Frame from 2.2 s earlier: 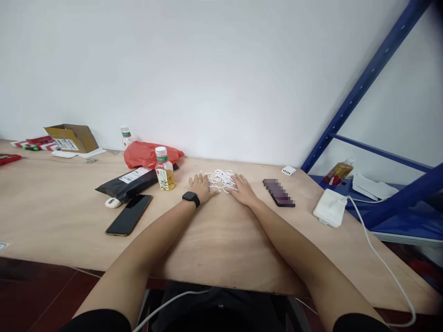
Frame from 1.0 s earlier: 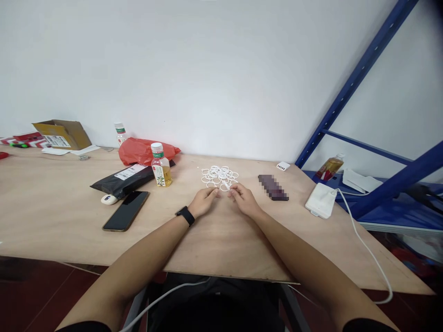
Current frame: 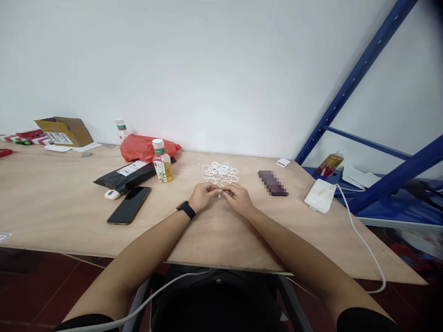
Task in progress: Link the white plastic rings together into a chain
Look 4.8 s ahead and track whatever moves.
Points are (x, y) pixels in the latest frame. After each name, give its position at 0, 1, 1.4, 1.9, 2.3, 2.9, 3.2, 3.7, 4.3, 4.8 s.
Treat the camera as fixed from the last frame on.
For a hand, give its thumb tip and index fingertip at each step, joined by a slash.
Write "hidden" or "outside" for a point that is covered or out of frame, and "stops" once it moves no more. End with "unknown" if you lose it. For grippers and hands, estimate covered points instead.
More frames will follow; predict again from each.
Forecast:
white plastic ring: (220, 193) (211, 201) (197, 211) stops
white plastic ring: hidden (225, 184) (224, 188) (219, 189) (220, 195) (218, 197) (212, 208) (210, 214) stops
white plastic ring: hidden hidden hidden hidden hidden hidden (232, 181) (231, 187) (219, 192) (220, 203)
left hand: (223, 191)/(221, 191) (212, 199)/(216, 199) (215, 195)/(220, 193) (220, 190)/(221, 187) (219, 190)/(221, 191) (216, 192)/(217, 194) (217, 198)/(214, 201) (219, 198)/(218, 199) (218, 189)/(216, 192) (212, 187)/(216, 178)
right hand: (223, 192)/(219, 190) (233, 188)/(228, 181) (231, 188)/(228, 187) (220, 189)/(220, 187) (221, 189)/(220, 189) (222, 187)/(221, 185) (233, 186)/(231, 179) (232, 187)/(229, 185) (219, 188)/(217, 189) (220, 191)/(216, 191)

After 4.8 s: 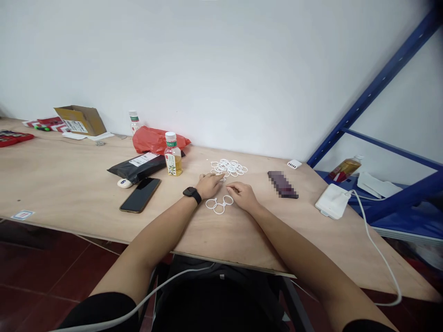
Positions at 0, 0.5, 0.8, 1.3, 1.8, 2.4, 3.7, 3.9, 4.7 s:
white plastic ring: (222, 179) (223, 184) (223, 187) (221, 197) (215, 200) stops
white plastic ring: hidden hidden hidden (230, 176) (221, 181) (222, 178) (222, 183) (222, 184) (218, 194)
left hand: (221, 184)/(225, 175) (224, 184)/(226, 181) (227, 184)/(225, 184) (224, 188)/(223, 189) (219, 178)/(219, 177) (224, 183)/(226, 181) (221, 180)/(225, 181) (221, 178)/(224, 180) (221, 181)/(222, 184)
right hand: (229, 188)/(224, 188) (226, 187)/(222, 182) (229, 184)/(224, 183) (230, 178)/(227, 173) (225, 185)/(222, 186) (225, 179)/(223, 178) (224, 181)/(224, 183) (225, 179)/(224, 180) (236, 175)/(234, 176)

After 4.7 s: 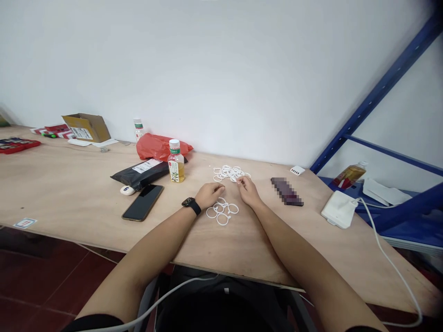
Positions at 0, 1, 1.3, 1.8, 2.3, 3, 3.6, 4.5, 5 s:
white plastic ring: (239, 180) (226, 186) (225, 186) (226, 189) (226, 201) hidden hidden hidden hidden
white plastic ring: hidden hidden hidden hidden (235, 180) (235, 185) (230, 187) (225, 188) hidden
left hand: (224, 188)/(225, 190) (228, 188)/(226, 186) (226, 187)/(227, 188) (225, 185)/(226, 187) (230, 198)/(232, 196) (229, 197)/(228, 198) (228, 187)/(229, 183) (224, 185)/(224, 186) (226, 191)/(223, 193)
right hand: (238, 181)/(237, 182) (226, 189)/(225, 189) (227, 187)/(225, 188) (229, 186)/(227, 186) (237, 184)/(235, 176) (239, 176)/(238, 176) (232, 183)/(229, 183) (234, 181)/(231, 177) (240, 186)/(239, 185)

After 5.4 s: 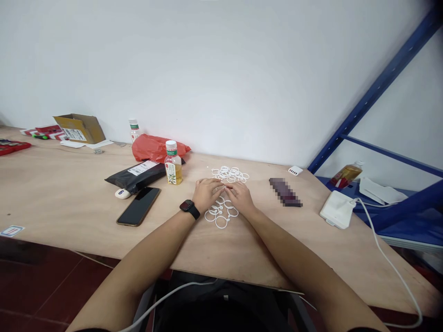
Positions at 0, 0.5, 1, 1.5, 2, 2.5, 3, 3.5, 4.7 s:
white plastic ring: hidden hidden (242, 179) (227, 187) (227, 192) (227, 194) (222, 195) hidden hidden
white plastic ring: hidden hidden hidden (246, 183) (246, 183) (246, 183) (245, 183) (224, 185) (225, 188)
left hand: (224, 189)/(224, 186) (223, 193)/(225, 188) (228, 198)/(226, 199) (226, 193)/(228, 181) (228, 194)/(229, 194) (229, 192)/(226, 194) (227, 196)/(228, 192) (222, 183)/(225, 183) (227, 189)/(225, 189)
right hand: (226, 187)/(222, 186) (232, 183)/(228, 179) (242, 183)/(241, 180) (230, 191)/(227, 185) (228, 192)/(225, 190) (229, 189)/(227, 193) (246, 186)/(245, 184) (229, 192)/(224, 192) (230, 190)/(222, 186)

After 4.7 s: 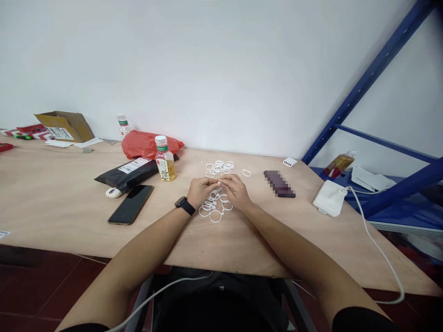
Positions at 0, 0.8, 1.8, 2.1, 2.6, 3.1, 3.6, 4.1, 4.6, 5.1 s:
white plastic ring: (247, 172) (241, 173) (216, 182) (218, 182) (219, 184) hidden hidden hidden hidden hidden
white plastic ring: hidden hidden hidden hidden hidden (227, 173) (232, 174) (225, 185) (225, 189) (226, 189)
left hand: (221, 183)/(219, 183) (217, 180)/(216, 184) (216, 177)/(218, 183) (218, 180)/(220, 181) (219, 181)/(220, 183) (218, 189)/(218, 189) (222, 193)/(220, 194) (225, 188)/(226, 186) (225, 189)/(225, 189) (220, 189)/(219, 185)
right hand: (223, 184)/(216, 180) (239, 173)/(236, 166) (218, 188)/(214, 186) (220, 186)/(216, 176) (222, 182)/(218, 179) (232, 177)/(228, 171) (234, 179)/(231, 177) (226, 188)/(224, 188) (227, 188)/(226, 188) (232, 181)/(229, 180)

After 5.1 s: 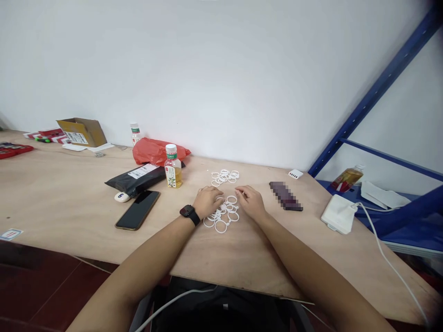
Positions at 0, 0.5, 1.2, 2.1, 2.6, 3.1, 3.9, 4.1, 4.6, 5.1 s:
white plastic ring: hidden (233, 179) (229, 196) (230, 196) (223, 201) hidden hidden hidden hidden hidden
white plastic ring: hidden hidden hidden hidden (236, 177) (239, 185) (232, 198) (230, 198) (232, 199) hidden
left hand: (225, 199)/(224, 195) (229, 204)/(226, 202) (227, 198)/(230, 188) (229, 196)/(230, 195) (226, 199)/(227, 200) (227, 196)/(228, 189) (233, 200)/(234, 195) (232, 198)/(232, 194) (228, 199)/(226, 195) (233, 206)/(233, 201)
right hand: (237, 192)/(234, 190) (238, 182)/(236, 178) (231, 197)/(228, 196) (231, 195)/(229, 197) (240, 182)/(238, 174) (243, 189)/(241, 184) (234, 198)/(231, 195) (234, 197)/(232, 198) (238, 190)/(237, 187) (239, 178)/(236, 174)

